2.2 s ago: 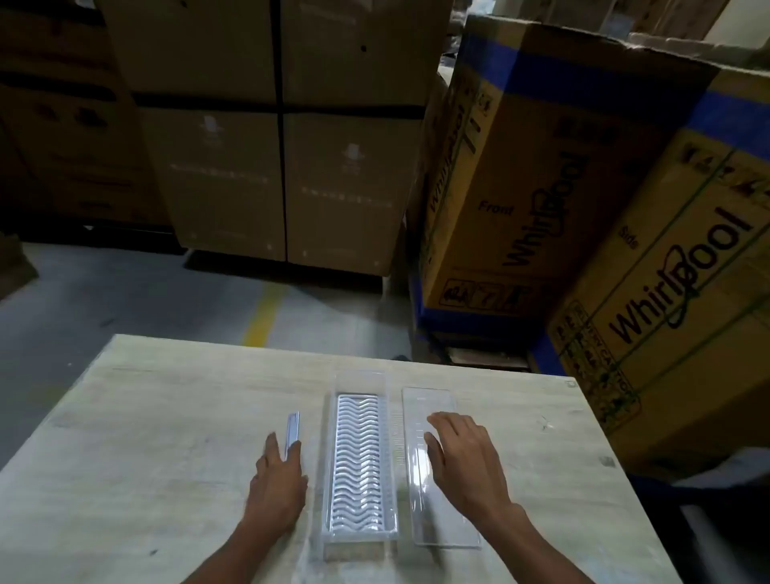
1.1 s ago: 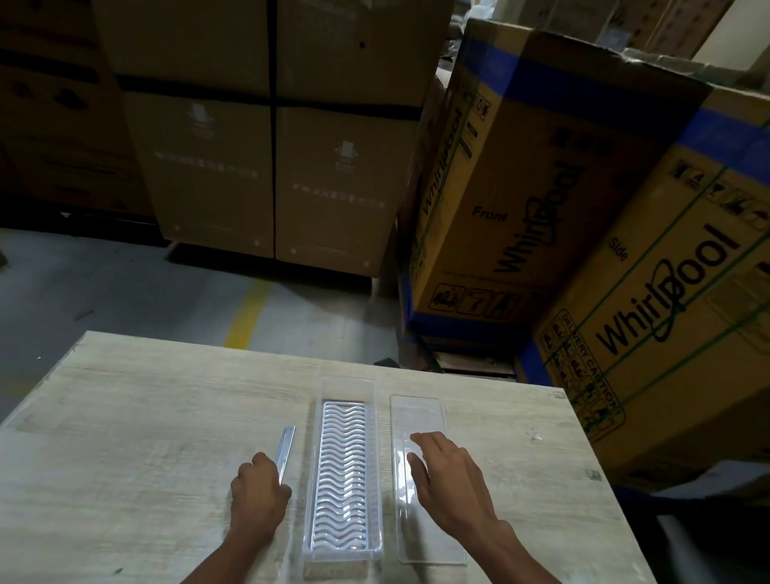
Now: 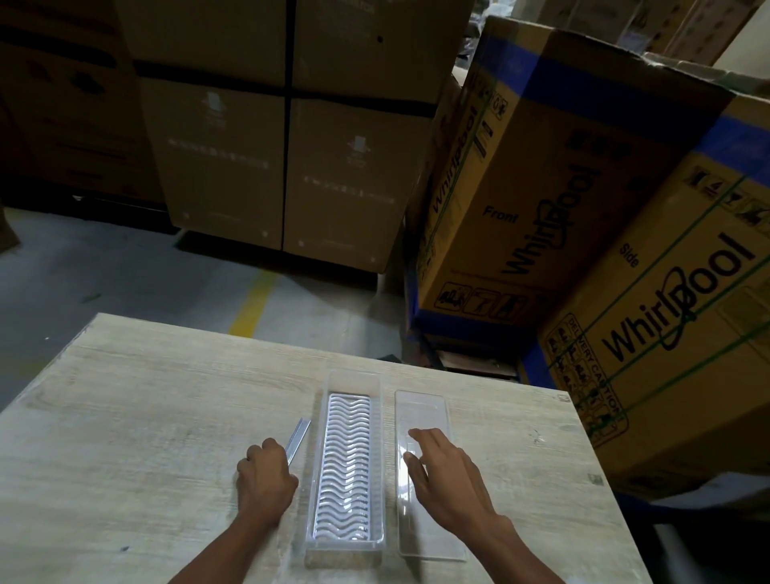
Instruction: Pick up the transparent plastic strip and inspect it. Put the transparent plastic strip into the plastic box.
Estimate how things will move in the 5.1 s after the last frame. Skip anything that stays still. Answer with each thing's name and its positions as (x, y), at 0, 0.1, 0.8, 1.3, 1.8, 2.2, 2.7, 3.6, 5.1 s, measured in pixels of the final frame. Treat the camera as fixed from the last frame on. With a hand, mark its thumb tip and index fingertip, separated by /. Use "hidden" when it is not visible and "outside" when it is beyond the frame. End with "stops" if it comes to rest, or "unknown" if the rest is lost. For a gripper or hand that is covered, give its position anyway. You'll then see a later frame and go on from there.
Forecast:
narrow transparent plastic strip: (291, 449) (290, 449) (305, 413) (385, 358) (408, 344) (417, 319) (423, 312) (455, 277) (468, 267)
left hand: (282, 477)/(274, 462) (283, 487)/(276, 470) (292, 446)/(296, 436) (364, 389)/(372, 383) (385, 370)/(392, 372) (405, 343)/(413, 349) (415, 344)/(416, 344) (430, 348)/(431, 351) (448, 325)/(449, 328)
right hand: (407, 448)/(407, 426) (407, 451)/(406, 428) (383, 441)/(382, 434) (381, 362)/(373, 377) (416, 326)/(408, 335) (411, 321)/(415, 302) (414, 335)/(426, 289) (466, 263)/(495, 185) (467, 271)/(498, 189)

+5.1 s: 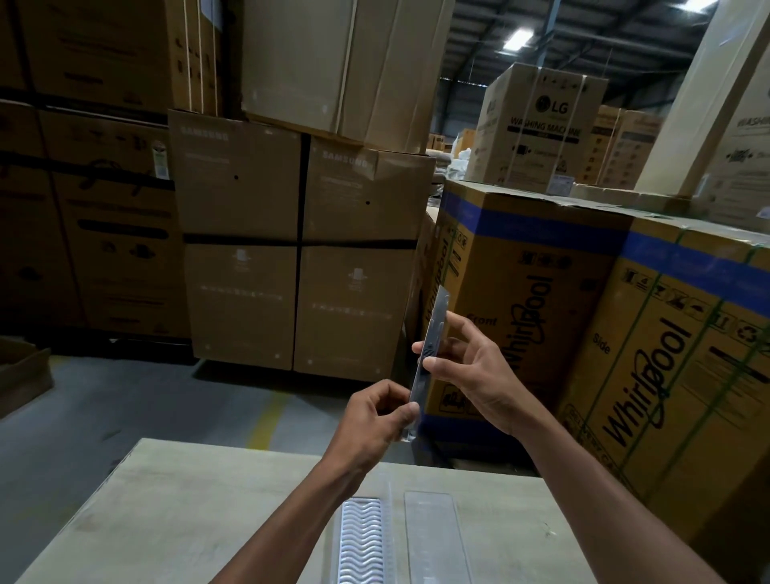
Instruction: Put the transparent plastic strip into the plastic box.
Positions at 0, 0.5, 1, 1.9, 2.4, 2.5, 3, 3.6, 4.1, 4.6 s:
narrow transparent plastic strip: (426, 364) (416, 364) (409, 361) (390, 376) (393, 389) (393, 393) (391, 418) (379, 507) (363, 541) (360, 548)
left hand: (418, 403)/(419, 406) (415, 392)/(417, 389) (397, 362)/(413, 377) (397, 390)/(393, 390) (395, 398)/(393, 401) (393, 400)/(392, 402) (384, 423)/(389, 429) (358, 418)/(329, 367) (343, 426)/(316, 375) (338, 437)/(314, 392)
right hand: (424, 366)/(439, 314) (411, 386)/(426, 333) (404, 397)/(418, 339) (393, 408)/(395, 384) (391, 423)/(396, 397) (392, 427)/(396, 402) (384, 449)/(390, 432) (368, 530)/(375, 522) (370, 567)/(366, 560) (360, 568)/(356, 557)

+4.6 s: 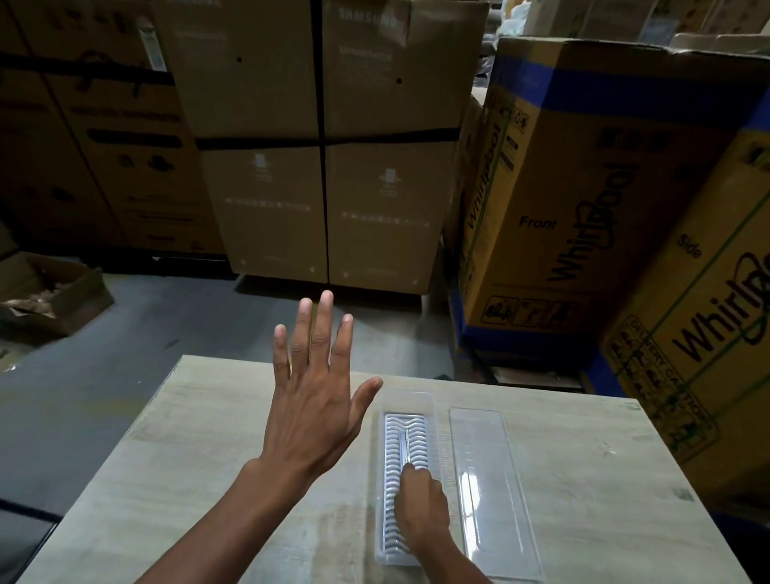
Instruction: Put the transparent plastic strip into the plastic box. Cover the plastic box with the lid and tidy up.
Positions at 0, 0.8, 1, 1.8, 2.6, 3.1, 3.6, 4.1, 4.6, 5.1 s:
clear flat plastic lid: (491, 486) (491, 486) (488, 486) (504, 440) (433, 439) (422, 454) (409, 460) (411, 468) (411, 460) (413, 457)
clear plastic box with wavy insert: (407, 484) (407, 484) (407, 484) (407, 484) (407, 484) (408, 471) (409, 468) (411, 474) (410, 467) (412, 465)
left hand: (376, 372)/(344, 317) (421, 413)/(394, 360) (427, 417)/(401, 366) (436, 389)/(411, 343) (381, 471)/(389, 466) (386, 440)/(384, 467) (390, 450)/(385, 452) (378, 464)/(379, 448) (368, 461)/(385, 447) (386, 474)/(395, 448)
right hand: (406, 482)/(402, 471) (482, 461)/(486, 461) (476, 483)/(484, 473) (504, 462)/(511, 434) (463, 443)/(459, 421) (449, 466)/(448, 435) (445, 474)/(445, 442) (448, 484)/(445, 448) (450, 482)/(440, 447) (451, 480)/(447, 454)

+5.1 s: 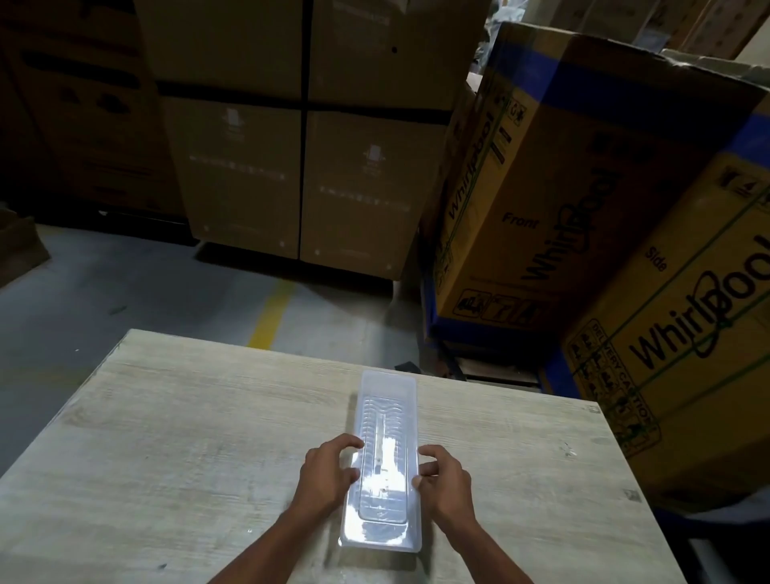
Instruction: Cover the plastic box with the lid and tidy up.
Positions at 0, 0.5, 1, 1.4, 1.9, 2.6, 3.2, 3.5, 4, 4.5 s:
clear flat plastic lid: (385, 458) (385, 457) (385, 457) (385, 458) (385, 457) (385, 456) (385, 450) (384, 450) (386, 449) (383, 441)
clear plastic box with wavy insert: (384, 465) (384, 464) (385, 464) (385, 466) (386, 465) (385, 461) (385, 454) (385, 454) (387, 453) (384, 447)
left hand: (356, 473)/(367, 446) (354, 513)/(364, 439) (354, 526)/(364, 437) (354, 524)/(364, 438) (354, 515)/(364, 441) (354, 458)/(364, 408) (354, 462)/(367, 383) (357, 463)/(369, 378) (359, 448)/(368, 396) (365, 500)/(362, 411)
right hand: (422, 481)/(419, 453) (414, 479)/(412, 448) (416, 513)/(410, 460) (410, 520)/(407, 453) (418, 527)/(410, 453) (419, 509)/(412, 446) (420, 508)/(411, 440) (418, 508)/(408, 438) (421, 495)/(408, 428) (423, 484)/(407, 427)

